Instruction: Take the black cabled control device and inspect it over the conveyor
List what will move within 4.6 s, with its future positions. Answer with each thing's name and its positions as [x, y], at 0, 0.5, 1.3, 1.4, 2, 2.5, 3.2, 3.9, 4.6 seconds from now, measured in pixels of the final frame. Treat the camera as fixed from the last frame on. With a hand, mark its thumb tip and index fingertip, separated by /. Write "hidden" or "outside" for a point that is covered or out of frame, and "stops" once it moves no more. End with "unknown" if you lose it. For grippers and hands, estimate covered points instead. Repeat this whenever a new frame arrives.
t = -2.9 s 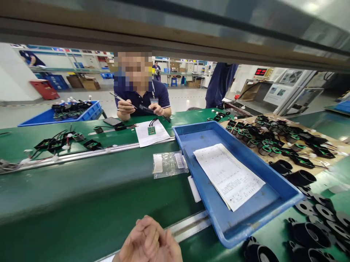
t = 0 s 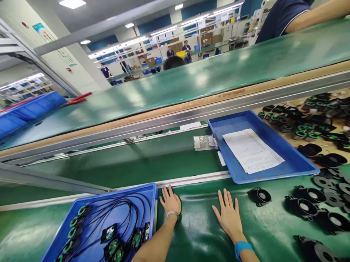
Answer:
right hand: [213, 206]/[218, 192] [214, 206]/[220, 192] [214, 204]/[219, 192] [214, 205]/[219, 191] [214, 204]/[219, 191] [216, 203]/[219, 191] [216, 203]/[218, 191] [216, 203]/[218, 191] [197, 181]/[195, 181]

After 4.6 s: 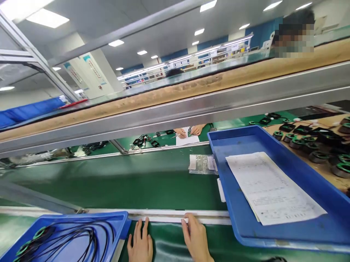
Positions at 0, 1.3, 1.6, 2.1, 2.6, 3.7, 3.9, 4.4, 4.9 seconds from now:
clear plastic bag with white labels: [203, 164] [203, 164] [203, 164] [171, 191] [178, 182] [184, 181] [186, 182] [187, 183] [188, 180]
left hand: [146, 231]/[147, 217] [189, 198]/[191, 191] [188, 195]/[189, 187] [177, 190]/[178, 185] [180, 190]/[180, 186] [181, 186]/[181, 184] [182, 187]/[182, 184] [182, 187]/[183, 185] [185, 189]/[186, 187]

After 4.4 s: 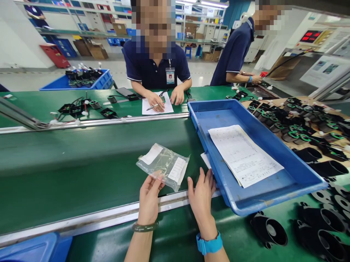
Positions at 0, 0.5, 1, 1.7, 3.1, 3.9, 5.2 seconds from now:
clear plastic bag with white labels: [164, 166] [164, 162] [179, 160] [171, 162] [167, 167] [180, 163] [181, 146]
black control device with two cables: hidden hidden hidden hidden hidden [140, 184] [165, 185]
left hand: [163, 175]/[161, 170] [168, 176]/[165, 172] [169, 177]/[157, 164] [168, 176]/[155, 164] [161, 175]/[158, 170] [164, 180]/[161, 172] [145, 175]/[161, 177]
right hand: [192, 177]/[200, 169] [184, 180]/[187, 171] [187, 179]/[190, 171] [186, 180]/[188, 170] [188, 177]/[192, 169] [191, 178]/[199, 169] [188, 180]/[183, 173]

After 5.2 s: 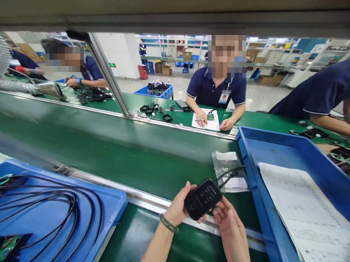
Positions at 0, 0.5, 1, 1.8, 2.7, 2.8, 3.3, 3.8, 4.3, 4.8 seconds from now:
black control device with two cables: [203, 199] [208, 199] [202, 193] [210, 201] [214, 206] [215, 207] [213, 210] [211, 210] [214, 204] [212, 199]
left hand: [190, 181]/[201, 190] [188, 181]/[202, 201] [193, 186]/[191, 192] [211, 205]/[212, 191] [215, 216]/[215, 199] [216, 217]/[216, 201] [215, 207]/[215, 203] [205, 193]/[212, 197] [214, 209]/[211, 188] [212, 206]/[207, 184]
right hand: [230, 208]/[222, 197] [229, 211]/[228, 199] [225, 219]/[224, 205] [213, 216]/[211, 205] [217, 217]/[215, 208] [219, 217]/[216, 206] [220, 213]/[214, 203] [224, 212]/[213, 202] [226, 209]/[218, 200] [224, 218]/[222, 200]

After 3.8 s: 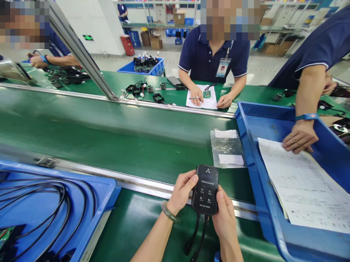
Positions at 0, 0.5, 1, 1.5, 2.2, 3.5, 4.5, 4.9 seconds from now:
black control device with two cables: [206, 190] [208, 184] [206, 180] [206, 180] [207, 180] [207, 187] [213, 186] [221, 186]
left hand: [198, 175]/[207, 178] [208, 190]/[206, 169] [206, 187]/[202, 166] [208, 187]/[203, 165] [209, 188]/[204, 166] [210, 191]/[211, 185] [193, 171]/[193, 162] [194, 172]/[194, 165]
right hand: [219, 191]/[208, 181] [221, 188]/[213, 179] [218, 197]/[217, 179] [212, 197]/[215, 179] [213, 196]/[214, 179] [212, 192]/[214, 175] [223, 195]/[212, 181] [225, 186]/[213, 181]

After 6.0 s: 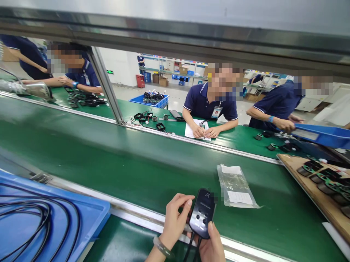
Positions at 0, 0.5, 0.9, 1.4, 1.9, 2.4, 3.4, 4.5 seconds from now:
black control device with two cables: [203, 213] [202, 217] [202, 214] [214, 217] [225, 217] [224, 212] [232, 209] [230, 207]
left hand: [191, 200]/[196, 198] [191, 200]/[196, 198] [190, 200]/[190, 189] [189, 203]/[180, 183] [190, 209]/[182, 188] [187, 209]/[183, 190] [188, 210]/[188, 194] [189, 211]/[192, 195]
right hand: [209, 220]/[200, 215] [204, 220]/[194, 221] [207, 220]/[196, 217] [225, 221]/[203, 215] [235, 223]/[216, 213] [237, 220]/[217, 204] [238, 215]/[224, 202] [235, 211]/[222, 199]

